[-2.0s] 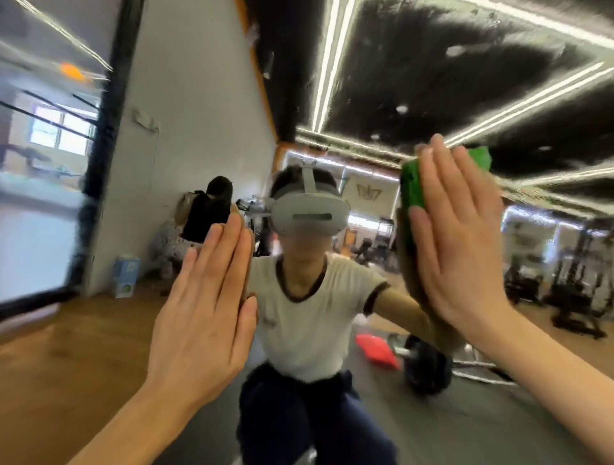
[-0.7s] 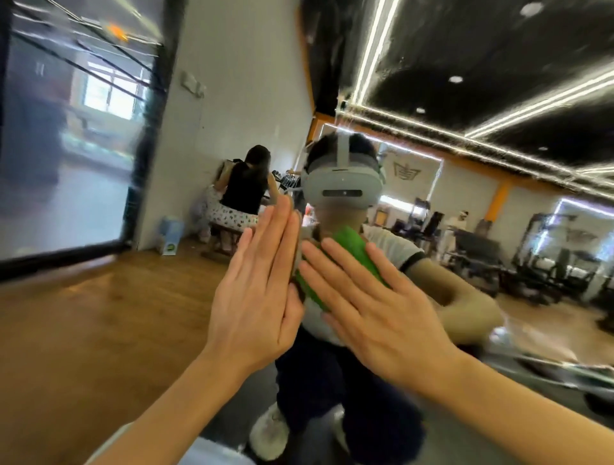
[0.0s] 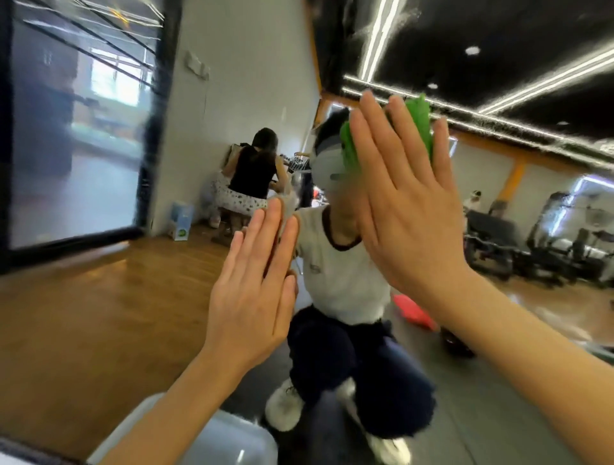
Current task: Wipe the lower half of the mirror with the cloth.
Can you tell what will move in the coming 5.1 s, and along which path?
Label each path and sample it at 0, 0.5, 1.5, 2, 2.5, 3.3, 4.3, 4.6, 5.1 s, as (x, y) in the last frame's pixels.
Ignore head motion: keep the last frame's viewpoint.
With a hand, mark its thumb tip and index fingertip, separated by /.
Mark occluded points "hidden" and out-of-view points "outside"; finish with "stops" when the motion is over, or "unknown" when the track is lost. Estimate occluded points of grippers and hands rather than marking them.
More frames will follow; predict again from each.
folded green cloth: (388, 139) (419, 181) (510, 226) (539, 230) (565, 253) outside outside (514, 366) (575, 368)
left hand: (286, 263)/(280, 209) (287, 264)/(287, 212) (368, 295)/(372, 240) (370, 297)/(374, 238) (414, 307)/(426, 246) (435, 296)/(447, 238) (430, 297)/(444, 238) (434, 296)/(443, 237) (580, 342)/outside
right hand: (355, 169)/(371, 103) (381, 203)/(407, 141) (467, 238)/(500, 183) (495, 241)/(535, 189) (521, 259)/(570, 210) outside (590, 408)/outside (475, 389)/(495, 342) (538, 397)/(546, 351)

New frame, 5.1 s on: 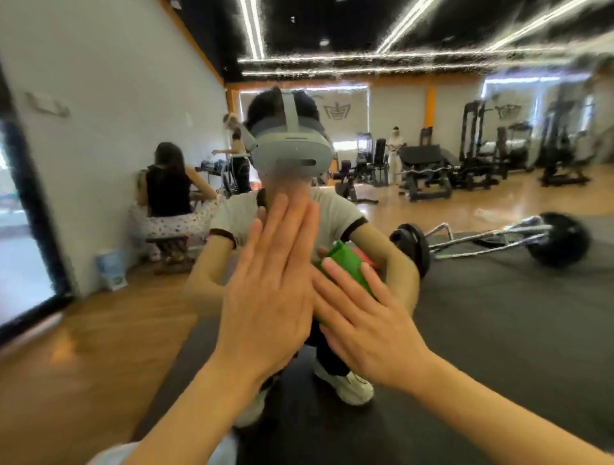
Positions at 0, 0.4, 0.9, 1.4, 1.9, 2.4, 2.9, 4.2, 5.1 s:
folded green cloth: (338, 276) (448, 273) (452, 223) (519, 189) (513, 232) (544, 252) (567, 236) outside outside
left hand: (301, 256)/(299, 193) (337, 244)/(331, 185) (334, 242)/(327, 184) (335, 243)/(328, 183) (342, 242)/(328, 183) (455, 243)/(471, 188) (458, 245)/(467, 188) (536, 245)/(555, 185) (582, 257)/(595, 200)
right hand: (321, 313)/(303, 272) (418, 296)/(416, 251) (412, 243)/(441, 185) (472, 198)/(517, 155) (473, 241)/(516, 197) (508, 254)/(556, 217) (521, 246)/(572, 198) outside outside

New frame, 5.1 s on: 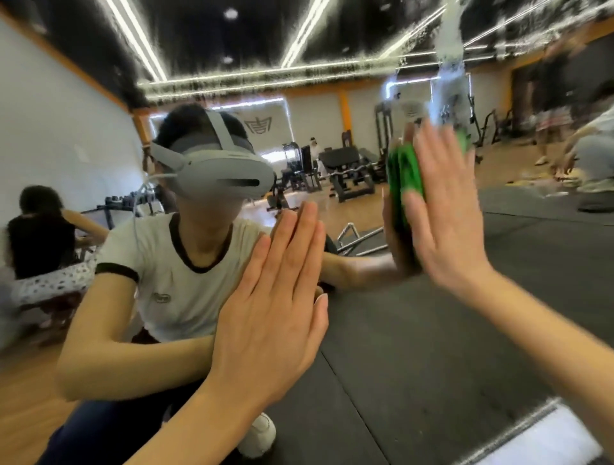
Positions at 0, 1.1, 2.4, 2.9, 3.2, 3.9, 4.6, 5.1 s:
folded green cloth: (431, 173) (406, 219) (332, 394) (311, 400) (285, 265) (162, 370) (318, 361) (265, 408)
left hand: (321, 281)/(311, 212) (262, 330)/(249, 254) (256, 330)/(241, 267) (227, 354)/(212, 285) (64, 413)/(21, 332) (65, 400)/(7, 337) (64, 399)/(7, 338) (43, 416)/(2, 343)
right hand: (407, 181)/(420, 128) (384, 226)/(391, 173) (313, 417)/(300, 380) (290, 421)/(283, 381) (238, 274)/(274, 215) (144, 396)/(127, 345) (294, 365)/(329, 318) (237, 418)/(279, 360)

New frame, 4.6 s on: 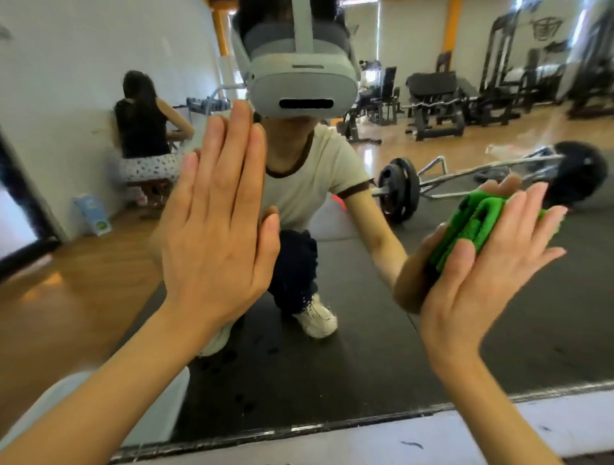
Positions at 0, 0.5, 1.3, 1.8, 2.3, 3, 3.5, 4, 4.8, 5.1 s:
folded green cloth: (499, 233) (435, 261) (233, 295) (247, 238) (236, 181) (135, 165) (140, 178) (111, 246) (101, 320) (1, 328)
left hand: (267, 198)/(237, 118) (255, 204)/(236, 120) (80, 246)/(23, 174) (81, 241)/(21, 172) (79, 242)/(12, 168) outside outside outside outside outside
right hand: (476, 228)/(520, 193) (406, 263)/(454, 223) (220, 316)/(208, 273) (236, 261)/(220, 204) (217, 209)/(216, 136) (105, 183)/(123, 106) (124, 199)/(130, 124) (119, 270)/(68, 214) (119, 341)/(49, 317) (26, 353)/outside

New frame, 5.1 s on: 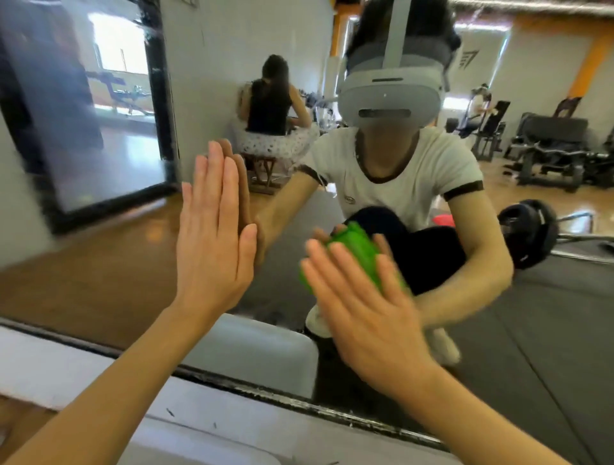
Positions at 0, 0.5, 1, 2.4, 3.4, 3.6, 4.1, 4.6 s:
folded green cloth: (347, 266) (325, 229) (301, 164) (275, 125) (401, 278) (433, 265) (461, 298) outside
left hand: (248, 210)/(217, 154) (249, 212)/(222, 156) (250, 212)/(220, 151) (229, 245)/(201, 199) (322, 296)/(331, 252) (339, 285)/(341, 238) (356, 294)/(366, 244) (424, 306)/(447, 259)
right hand: (335, 293)/(310, 248) (310, 255)/(293, 205) (284, 193)/(270, 129) (258, 164)/(252, 104) (377, 296)/(380, 253) (399, 288)/(413, 246) (418, 313)/(447, 276) (607, 307)/outside

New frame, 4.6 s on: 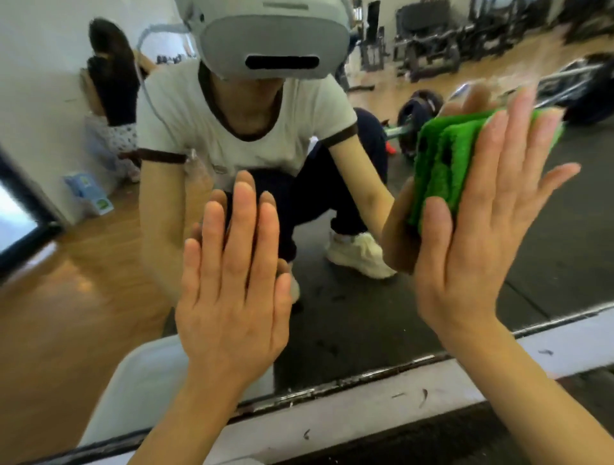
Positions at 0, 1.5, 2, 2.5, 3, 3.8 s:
folded green cloth: (487, 168) (594, 118) (600, 62) outside outside outside
left hand: (277, 266)/(258, 202) (380, 227)/(394, 151) (382, 228)/(395, 151) (378, 231)/(403, 151) (412, 242)/(472, 158) (513, 213)/(558, 139)
right hand: (452, 181)/(503, 112) (565, 123)/outside (559, 81)/(609, 2) (581, 102)/outside (599, 124)/outside (589, 252)/outside

